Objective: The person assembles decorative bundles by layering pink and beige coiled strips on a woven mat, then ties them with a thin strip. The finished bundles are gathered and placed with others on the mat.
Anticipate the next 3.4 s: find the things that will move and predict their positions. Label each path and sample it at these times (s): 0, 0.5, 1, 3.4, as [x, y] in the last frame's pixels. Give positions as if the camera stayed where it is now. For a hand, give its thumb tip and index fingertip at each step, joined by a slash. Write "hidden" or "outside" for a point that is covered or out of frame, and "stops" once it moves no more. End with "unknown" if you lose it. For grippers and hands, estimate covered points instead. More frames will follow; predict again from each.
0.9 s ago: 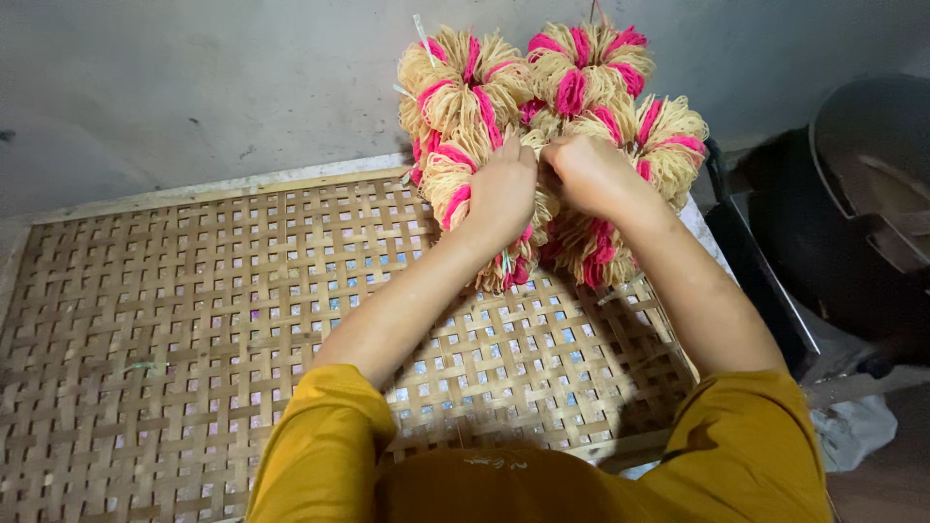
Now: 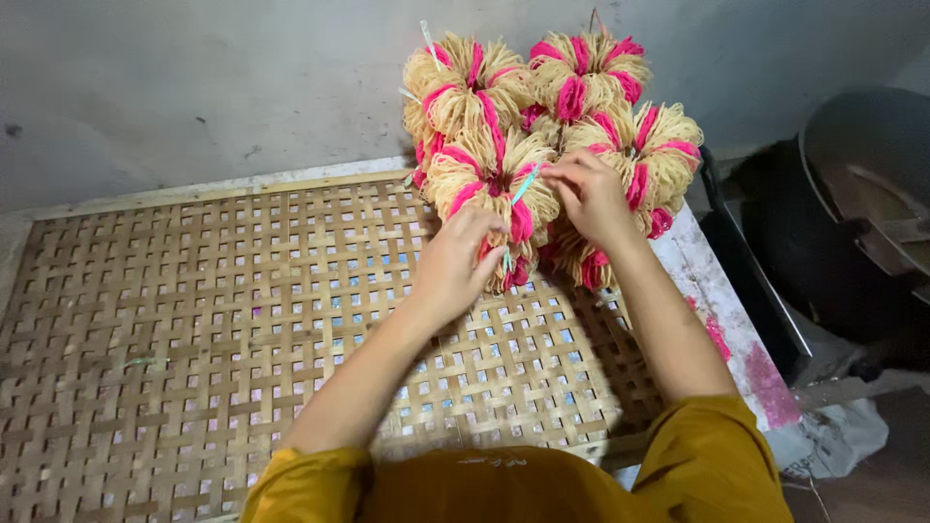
pink and beige coiled bundle with teal tie: [491, 189] [495, 179] [496, 182] [360, 238]
left hand: [497, 255]/[496, 233] [461, 183]/[432, 160] [463, 207]/[431, 175] outside
right hand: [557, 180]/[547, 170] [527, 172]/[555, 129] [500, 226]/[550, 174] unknown

